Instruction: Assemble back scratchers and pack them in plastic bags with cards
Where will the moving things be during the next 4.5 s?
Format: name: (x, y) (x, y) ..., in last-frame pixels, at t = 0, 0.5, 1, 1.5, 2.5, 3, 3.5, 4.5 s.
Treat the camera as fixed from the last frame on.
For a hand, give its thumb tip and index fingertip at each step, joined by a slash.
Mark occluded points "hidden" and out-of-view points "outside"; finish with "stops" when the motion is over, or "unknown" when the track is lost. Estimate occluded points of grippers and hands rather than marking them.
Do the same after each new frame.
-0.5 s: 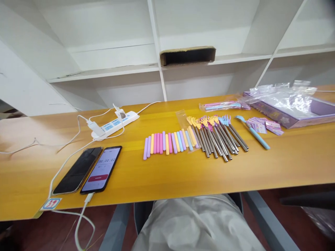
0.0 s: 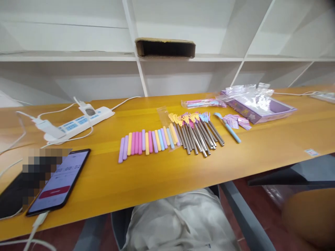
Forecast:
clear plastic bag: (168, 127) (168, 127) (168, 127) (168, 127) (172, 132) (172, 131) (169, 123) (159, 121)

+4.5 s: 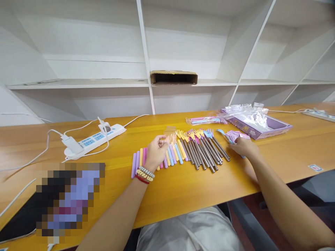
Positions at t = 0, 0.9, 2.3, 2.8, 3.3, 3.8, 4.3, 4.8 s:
blue-handled back scratcher: hidden (232, 138) (192, 149) (188, 154) stops
clear plastic bag: (170, 137) (171, 138) (163, 135) (159, 136) (160, 136) (163, 136) (165, 137) (166, 140)

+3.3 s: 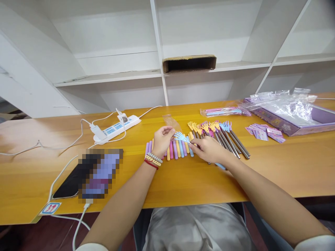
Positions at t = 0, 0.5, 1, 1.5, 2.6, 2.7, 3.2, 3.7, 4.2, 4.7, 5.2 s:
blue-handled back scratcher: (198, 149) (200, 147) (198, 146) (199, 147) (196, 146) (194, 144) (179, 134) (178, 134) (179, 133) (177, 130) (178, 129)
clear plastic bag: (171, 127) (174, 127) (176, 128) (177, 131) (173, 132) (174, 132) (160, 127) (163, 127) (165, 127) (173, 129) (176, 127)
left hand: (175, 130)/(173, 128) (179, 130)/(176, 130) (175, 127)/(176, 129) (178, 130)/(181, 132) (182, 131)/(183, 133) (185, 133)/(186, 135) (164, 122)/(165, 124) (170, 125)/(172, 128) (177, 128)/(178, 131) (184, 133)/(186, 136) (191, 137)/(192, 140)
right hand: (191, 145)/(195, 149) (192, 142)/(196, 143) (191, 142)/(195, 144) (191, 142)/(195, 145) (190, 144)/(197, 145) (189, 144)/(197, 144) (195, 150)/(195, 140) (196, 147)/(195, 140) (196, 147)/(193, 140) (192, 144)/(195, 137) (191, 148)/(191, 141)

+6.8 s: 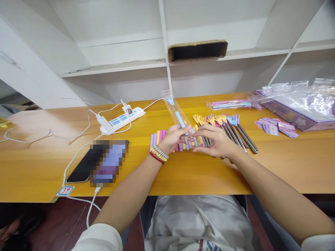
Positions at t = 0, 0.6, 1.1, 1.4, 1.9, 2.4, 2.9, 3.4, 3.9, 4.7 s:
blue-handled back scratcher: (178, 116) (189, 118) (194, 108) (197, 111) (202, 116) (202, 118) (201, 126) (200, 129) (198, 146) (191, 153)
clear plastic bag: (178, 116) (188, 117) (194, 101) (199, 106) (203, 111) (204, 114) (203, 123) (201, 125) (197, 142) (190, 151)
left hand: (192, 128)/(192, 131) (194, 126)/(202, 137) (199, 138)/(201, 134) (198, 137)/(195, 130) (196, 133)/(194, 133) (194, 133)/(193, 134) (193, 132)/(192, 134) (195, 140)/(190, 141) (198, 150)/(194, 143) (190, 127)/(187, 126)
right hand: (196, 151)/(194, 138) (198, 136)/(199, 137) (195, 136)/(202, 131) (196, 134)/(197, 134) (194, 135)/(201, 141) (195, 135)/(205, 141) (200, 138)/(200, 120) (211, 122)/(211, 112) (199, 131)/(203, 127) (267, 123)/(273, 122)

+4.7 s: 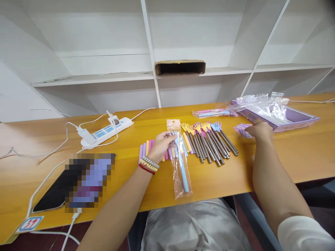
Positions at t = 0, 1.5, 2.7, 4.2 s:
blue-handled back scratcher: (181, 162) (184, 177) (182, 179) (182, 179)
clear plastic bag: (180, 160) (182, 176) (181, 180) (180, 180)
small pink and purple card: hidden (189, 134) (197, 125) (191, 135)
left hand: (178, 136)/(176, 135) (188, 147)/(184, 139) (190, 152)/(186, 138) (190, 152)/(186, 137)
right hand: (243, 129)/(248, 128) (190, 138)/(188, 138) (195, 128)/(199, 125) (195, 130)/(196, 126)

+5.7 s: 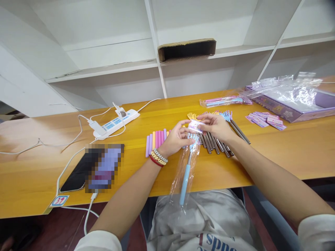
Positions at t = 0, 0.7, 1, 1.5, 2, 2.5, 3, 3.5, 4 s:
blue-handled back scratcher: (188, 169) (188, 171) (188, 170) (189, 170) (189, 168) (190, 170) (190, 170) (190, 169) (187, 154)
clear plastic bag: (186, 169) (187, 171) (186, 171) (187, 170) (187, 168) (188, 169) (188, 170) (188, 168) (186, 152)
small pink and purple card: (196, 126) (198, 124) (199, 123) (199, 123) (197, 121) (198, 122) (198, 122) (197, 120) (179, 113)
left hand: (196, 142)/(192, 124) (197, 143)/(196, 126) (197, 143)/(196, 125) (198, 143)/(196, 126) (196, 140)/(194, 123) (197, 143)/(195, 124) (197, 142)/(195, 123) (196, 141)/(193, 122) (184, 127)/(176, 115)
right hand: (198, 127)/(198, 120) (195, 127)/(197, 120) (194, 126)/(196, 118) (195, 127)/(194, 119) (197, 127)/(193, 115) (193, 125)/(194, 115) (196, 126)/(196, 110) (198, 127)/(196, 110) (197, 125)/(195, 114)

